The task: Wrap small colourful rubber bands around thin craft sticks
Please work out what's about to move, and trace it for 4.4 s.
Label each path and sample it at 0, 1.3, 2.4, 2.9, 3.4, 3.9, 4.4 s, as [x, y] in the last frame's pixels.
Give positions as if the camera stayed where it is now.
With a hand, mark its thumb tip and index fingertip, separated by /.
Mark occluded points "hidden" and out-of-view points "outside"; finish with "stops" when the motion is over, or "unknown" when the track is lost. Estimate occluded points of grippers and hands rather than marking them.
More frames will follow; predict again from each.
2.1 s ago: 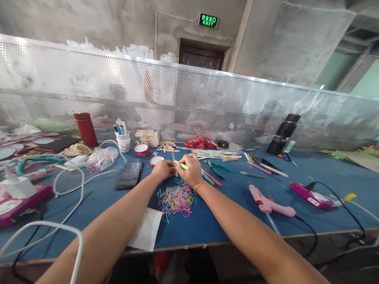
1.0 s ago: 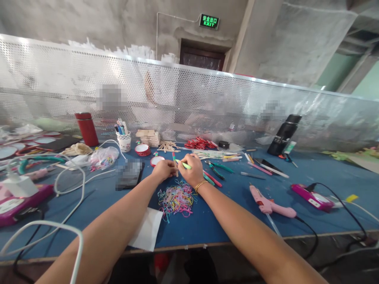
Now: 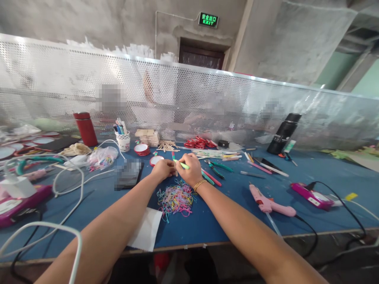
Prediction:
light green marker pen: [183, 165] [183, 164] [184, 164] [183, 165] [185, 160] [191, 162] [192, 160]
right hand: [179, 161]/[182, 165] [178, 161]/[181, 165] [179, 161]/[182, 165] [179, 161]/[182, 165] [181, 157]/[179, 155] [187, 155]/[185, 156] [188, 153]/[186, 158]

